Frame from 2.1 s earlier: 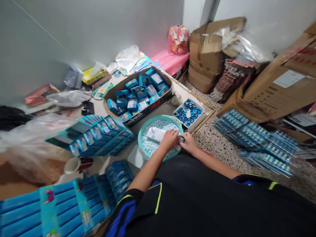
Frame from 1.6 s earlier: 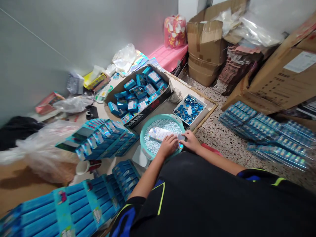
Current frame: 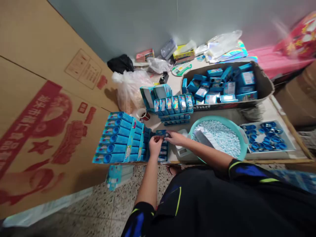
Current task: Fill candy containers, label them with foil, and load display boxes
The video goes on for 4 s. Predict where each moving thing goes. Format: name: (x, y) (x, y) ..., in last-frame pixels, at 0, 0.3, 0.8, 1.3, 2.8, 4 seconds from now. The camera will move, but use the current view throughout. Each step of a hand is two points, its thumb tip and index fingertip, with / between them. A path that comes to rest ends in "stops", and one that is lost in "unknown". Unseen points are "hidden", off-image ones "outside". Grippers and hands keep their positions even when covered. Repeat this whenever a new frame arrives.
left hand: (163, 137)/(160, 138) (159, 135)/(158, 138) (159, 136)/(158, 139) (156, 138)/(157, 135) (223, 153)/(229, 153) (232, 161)/(228, 160)

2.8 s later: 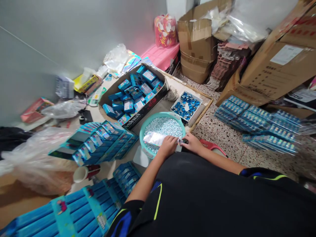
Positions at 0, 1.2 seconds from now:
left hand: (176, 143)/(180, 139) (182, 145)/(181, 146)

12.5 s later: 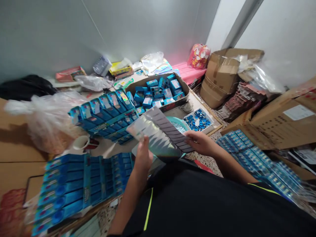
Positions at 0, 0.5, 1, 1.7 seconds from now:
holographic foil label sheet: (160, 134) (143, 137) (129, 171) (134, 182)
right hand: (184, 140)/(180, 140) (162, 126)/(162, 133) (127, 161)/(128, 161) (147, 171)/(143, 177)

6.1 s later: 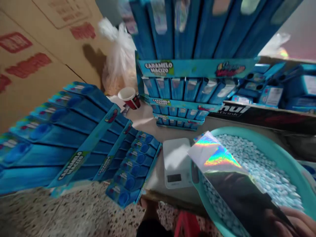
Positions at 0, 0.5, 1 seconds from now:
holographic foil label sheet: hidden (226, 164) (250, 183)

